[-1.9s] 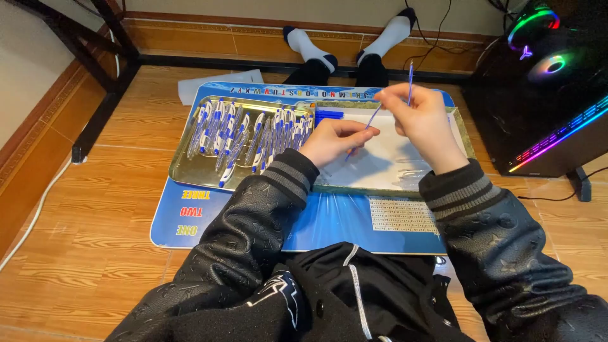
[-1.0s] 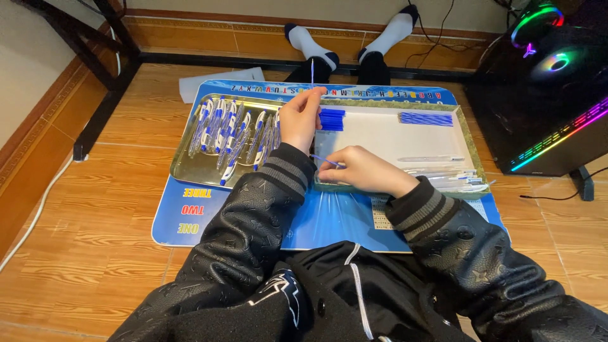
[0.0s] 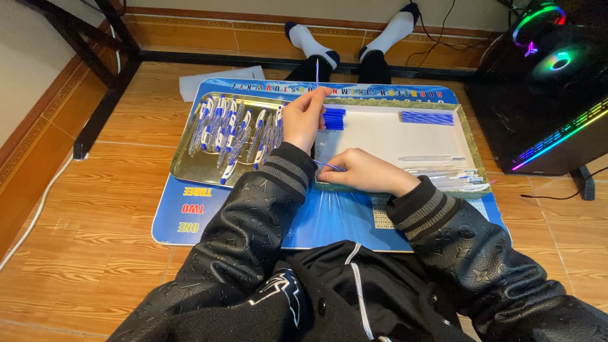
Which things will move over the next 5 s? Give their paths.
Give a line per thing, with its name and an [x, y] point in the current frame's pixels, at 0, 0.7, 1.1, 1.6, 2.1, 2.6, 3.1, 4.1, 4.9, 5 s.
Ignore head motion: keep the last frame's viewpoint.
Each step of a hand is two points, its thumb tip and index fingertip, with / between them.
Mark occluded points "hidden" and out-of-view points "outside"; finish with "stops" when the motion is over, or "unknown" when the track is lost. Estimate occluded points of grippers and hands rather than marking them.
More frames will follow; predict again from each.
thin blue ink refill: [329, 165] [375, 109] [388, 108] hidden hidden hidden [421, 116] [389, 100] [391, 118] [391, 120]
thin blue ink refill: [317, 80] [340, 105] [366, 109] [420, 116] [420, 117] hidden hidden hidden hidden hidden
clear pen with white clip: [256, 134] [256, 134] [256, 134] [256, 134] [256, 134] hidden hidden hidden [329, 125] [338, 129]
left hand: [319, 91]/[328, 91] [351, 114]/[349, 106] [359, 116]/[351, 96] [345, 105]/[353, 108] [343, 103]/[352, 108] [289, 111]/[280, 102] [275, 119]/[279, 116] [270, 113]/[268, 104] [332, 91]/[342, 96] [337, 95]/[346, 100]
right hand: [327, 178]/[323, 181] [362, 120]/[358, 112] [387, 115]/[384, 108] [436, 122]/[435, 116] [433, 126]/[437, 121] [428, 127]/[434, 122] [419, 119]/[423, 115] [386, 107]/[377, 116] [374, 113]/[364, 108] [375, 112]/[363, 105]

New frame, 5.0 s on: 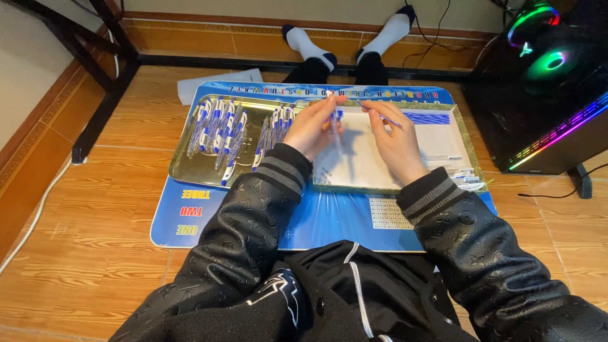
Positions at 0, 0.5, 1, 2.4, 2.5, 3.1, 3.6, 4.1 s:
thin blue ink refill: [388, 119] [377, 127] [379, 126] [409, 101] [409, 101] [411, 98] [377, 113] [352, 88]
clear pen with white clip: [335, 128] [350, 128] [348, 127] [356, 143] [360, 150] [364, 155] [341, 132] [328, 119]
blue pen plunger: hidden hidden hidden [359, 104] [365, 112] [381, 116] hidden hidden
left hand: [334, 94]/[343, 100] [344, 109]/[343, 118] [342, 108]/[339, 110] [362, 126]/[360, 126] [365, 133]/[362, 130] [371, 143]/[372, 144] [347, 111]/[355, 115] [328, 97]/[343, 98]
right hand: [372, 111]/[360, 105] [361, 121]/[348, 113] [364, 120]/[350, 117] [392, 101]/[375, 101] [381, 113]/[369, 118] [390, 100]/[375, 110] [365, 122]/[358, 118] [344, 108]/[344, 103]

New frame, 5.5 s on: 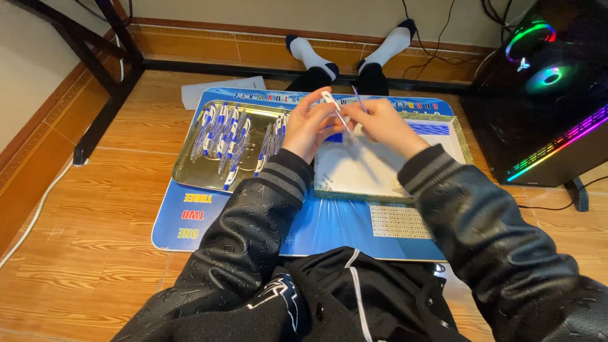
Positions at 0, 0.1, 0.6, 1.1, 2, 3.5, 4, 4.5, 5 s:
thin blue ink refill: [359, 99] [365, 95] [404, 73] [497, 23] [459, 169] [453, 91] [354, 167] [336, 174] [334, 176]
clear pen with white clip: [342, 120] [346, 117] [371, 83] [447, 33] [438, 181] hidden hidden hidden hidden
thin blue ink refill: hidden hidden hidden [371, 96] [359, 88] [384, 119] [335, 73] stops
left hand: [332, 104]/[327, 90] [321, 104]/[319, 94] [352, 124]/[354, 122] [358, 130]/[359, 130] [351, 123]/[354, 123] [364, 140]/[364, 137] [333, 109]/[333, 109] stops
right hand: [347, 106]/[344, 117] [358, 108]/[348, 117] [373, 80]/[366, 78] [459, 24]/[453, 17] [447, 187]/[444, 183] [416, 95]/[407, 89] [347, 184]/[347, 184] [336, 189]/[334, 192] [335, 188]/[334, 192]

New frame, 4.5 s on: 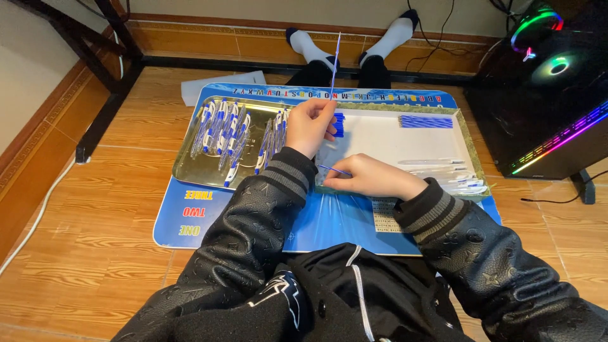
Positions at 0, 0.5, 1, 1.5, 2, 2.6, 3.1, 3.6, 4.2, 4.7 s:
thin blue ink refill: [334, 170] [332, 172] [398, 78] [397, 72] [423, 102] hidden hidden [425, 105] [398, 95] [426, 65]
thin blue ink refill: [334, 70] [335, 71] [371, 89] [371, 75] hidden hidden [421, 136] stops
clear pen with white clip: [263, 146] [263, 146] [263, 146] [263, 146] [263, 146] [263, 146] hidden hidden [296, 115] [370, 95]
blue pen plunger: hidden hidden hidden hidden hidden hidden hidden hidden [313, 144] [403, 71]
left hand: [333, 105]/[334, 106] [333, 105]/[334, 107] [353, 123]/[352, 121] [356, 132]/[357, 122] [351, 133]/[353, 130] [351, 130]/[353, 129] [288, 126]/[282, 123] [265, 126]/[264, 120] [278, 88]/[278, 70] [340, 110]/[343, 106]
right hand: [334, 186]/[332, 189] [333, 185]/[333, 189] [380, 85]/[370, 81] [373, 88]/[372, 84] [428, 107]/[428, 100] [436, 116]/[434, 110] [431, 112]/[432, 106] [425, 111]/[428, 105] [386, 107]/[384, 107] [389, 76]/[384, 75]

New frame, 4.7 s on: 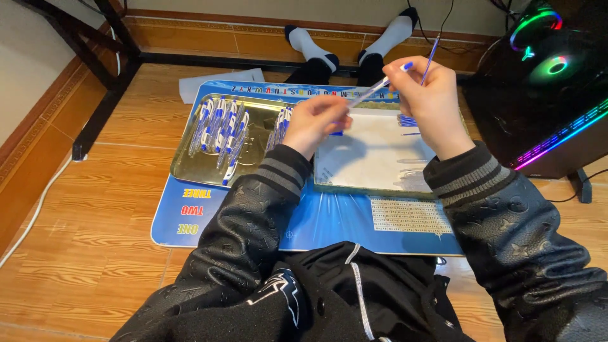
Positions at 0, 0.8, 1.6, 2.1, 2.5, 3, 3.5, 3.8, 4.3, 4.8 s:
thin blue ink refill: [429, 61] [390, 74] [381, 122] [380, 124] [381, 110] [395, 92] [433, 63] [367, 91] [353, 103] hidden
clear pen with white clip: [372, 90] [355, 123] [349, 117] [346, 122] [355, 128] [357, 137] [348, 125] [329, 114] [332, 118] [338, 122]
blue pen plunger: [407, 66] [344, 84] [329, 82] [332, 86] [348, 91] [369, 99] [386, 82] hidden hidden hidden
left hand: [342, 106]/[345, 102] [353, 107]/[352, 104] [344, 101]/[341, 103] [344, 107]/[338, 107] [358, 116]/[352, 117] [364, 126]/[360, 126] [354, 109]/[361, 114] [332, 97]/[339, 102] [334, 99]/[342, 108] [344, 102]/[348, 112]
right hand: [392, 71]/[387, 70] [374, 82]/[374, 113] [363, 110]/[353, 103] [362, 115]/[350, 111] [376, 101]/[358, 108] [373, 101]/[366, 102] [403, 78]/[400, 72] [357, 109]/[361, 104] [346, 115]/[348, 113] [339, 117]/[347, 118]

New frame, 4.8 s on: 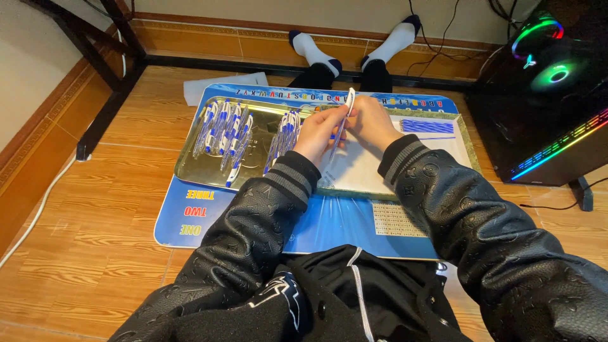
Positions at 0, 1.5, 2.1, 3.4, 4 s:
thin blue ink refill: hidden [425, 84] [528, 32] [440, 163] [433, 105]
clear pen with white clip: [341, 125] [386, 96] [473, 32] [430, 176] hidden
thin blue ink refill: hidden hidden [372, 106] [370, 100] [386, 121]
left hand: [347, 106]/[351, 116] [359, 130]/[360, 128] [362, 137]/[365, 137] [362, 134]/[363, 134] [368, 145]/[369, 139]
right hand: [342, 121]/[349, 121] [390, 90]/[383, 88] [489, 23]/[470, 19] [429, 182]/[433, 179] [413, 112]/[405, 105]

